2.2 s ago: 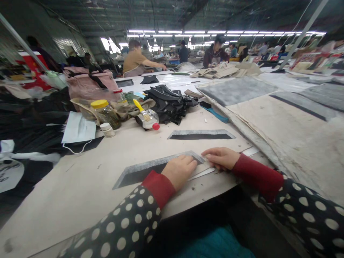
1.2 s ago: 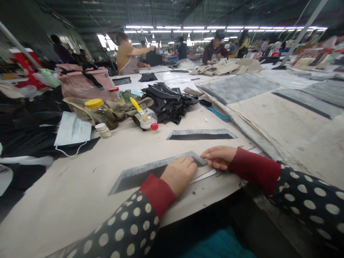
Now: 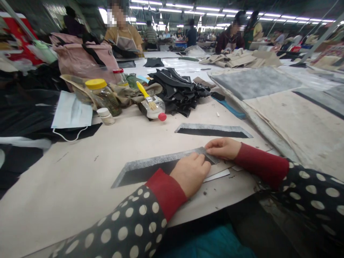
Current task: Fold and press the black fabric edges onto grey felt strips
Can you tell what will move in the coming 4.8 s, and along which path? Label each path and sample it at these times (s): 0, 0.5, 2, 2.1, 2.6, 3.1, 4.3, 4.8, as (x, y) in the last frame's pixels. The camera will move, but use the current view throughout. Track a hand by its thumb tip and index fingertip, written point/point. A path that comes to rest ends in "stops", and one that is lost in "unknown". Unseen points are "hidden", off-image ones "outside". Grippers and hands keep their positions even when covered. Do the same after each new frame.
left hand: (207, 168)/(204, 170) (206, 168)/(204, 169) (209, 169)/(211, 164) (209, 169)/(211, 164) (209, 168)/(211, 164) (208, 168)/(209, 165) (208, 168)/(209, 163) (207, 171)/(208, 166)
right hand: (205, 153)/(205, 151) (207, 153)/(205, 152) (217, 159)/(214, 160) (216, 160)/(215, 161) (217, 162)/(210, 159) (215, 165)/(210, 162) (215, 161)/(202, 156) (214, 161)/(201, 155)

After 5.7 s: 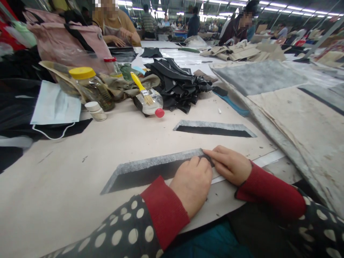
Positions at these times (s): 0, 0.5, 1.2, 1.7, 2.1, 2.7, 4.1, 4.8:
black fabric strip with grey edge: (160, 167) (163, 168) (169, 167) (167, 169) (157, 176) (160, 177) (159, 176) (165, 173)
left hand: (208, 175)/(210, 168) (210, 175)/(209, 170) (208, 175)/(209, 173) (162, 203)/(167, 183) (106, 226)/(119, 202) (77, 228)/(94, 207) (66, 220)/(76, 202) (117, 210)/(127, 190)
right hand: (215, 160)/(202, 152) (212, 164)/(201, 154) (219, 178)/(212, 164) (215, 176)/(210, 162) (196, 183)/(192, 171) (132, 185)/(135, 188) (127, 187)/(130, 187) unknown

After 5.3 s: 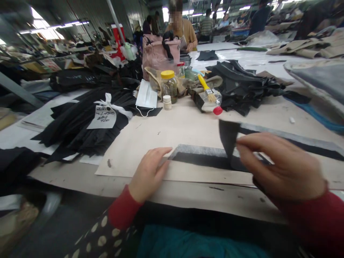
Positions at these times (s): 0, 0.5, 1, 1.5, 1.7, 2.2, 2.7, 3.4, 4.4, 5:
black fabric strip with grey edge: (223, 158) (221, 161) (220, 161) (221, 157) (222, 159) (218, 158) (224, 159) (213, 156) (209, 153) (207, 150)
left hand: (169, 163)/(174, 152) (166, 162)/(171, 157) (166, 162)/(171, 157) (166, 162)/(171, 157) (164, 161)/(167, 150) (190, 173)/(193, 161) (190, 169)/(193, 160) (255, 169)/(257, 168) (254, 161)/(254, 156) (248, 152)/(251, 151)

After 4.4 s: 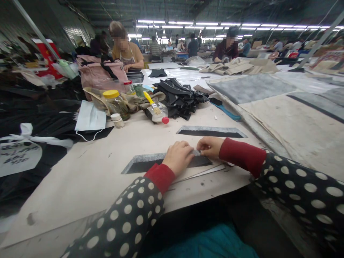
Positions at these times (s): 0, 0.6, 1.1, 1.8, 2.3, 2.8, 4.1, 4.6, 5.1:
black fabric strip with grey edge: (163, 161) (161, 158) (160, 159) (160, 159) (179, 158) (185, 157) (175, 159) (171, 160) (167, 161)
left hand: (194, 156)/(194, 152) (189, 150)/(192, 148) (186, 149)/(190, 149) (186, 153)/(191, 153) (180, 150)/(187, 149) (182, 152)/(186, 152) (170, 154)/(176, 155) (158, 156)/(165, 153) (155, 157)/(161, 154)
right hand: (202, 154)/(199, 151) (200, 150)/(196, 149) (199, 148)/(195, 148) (200, 152)/(197, 154) (199, 148)/(194, 146) (195, 154)/(193, 155) (179, 157)/(182, 157) (177, 156)/(169, 152) (166, 158)/(170, 158)

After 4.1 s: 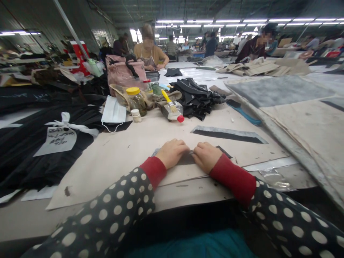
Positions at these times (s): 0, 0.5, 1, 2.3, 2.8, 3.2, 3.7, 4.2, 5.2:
black fabric strip with grey edge: (188, 157) (184, 157) (181, 158) (186, 170) (183, 190) stops
left hand: (184, 151)/(190, 153) (173, 152)/(179, 150) (169, 152)/(175, 151) (160, 155)/(164, 138) (166, 149)/(168, 134) (160, 146)/(164, 144) (159, 146)/(163, 147) (165, 149)/(163, 150) (166, 148)/(171, 149)
right hand: (193, 155)/(195, 155) (191, 154)/(183, 149) (180, 155)/(183, 156) (184, 177)/(175, 163) (171, 150)/(168, 144) (171, 150)/(167, 144) (173, 147)/(168, 147) (174, 148)/(168, 147) (179, 147)/(174, 148)

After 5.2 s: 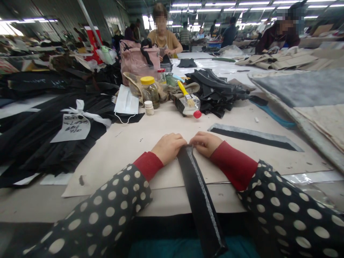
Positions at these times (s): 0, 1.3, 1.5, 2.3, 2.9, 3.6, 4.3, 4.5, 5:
black fabric strip with grey edge: (200, 195) (208, 192) (207, 190) (209, 189) (213, 161) (197, 151) (186, 150) (189, 151) (200, 148)
left hand: (182, 145)/(186, 147) (183, 142)/(182, 146) (183, 141)/(181, 145) (183, 140)/(181, 145) (174, 136)/(173, 140) (172, 139)/(176, 138) (167, 144)/(176, 142) (168, 143)/(175, 143) (179, 137)/(177, 142)
right hand: (196, 145)/(190, 146) (193, 140)/(190, 144) (193, 137)/(191, 143) (189, 141)/(191, 148) (189, 141)/(189, 135) (188, 143)/(179, 141) (184, 146)/(180, 144) (181, 144)/(181, 141) (184, 142)/(183, 139)

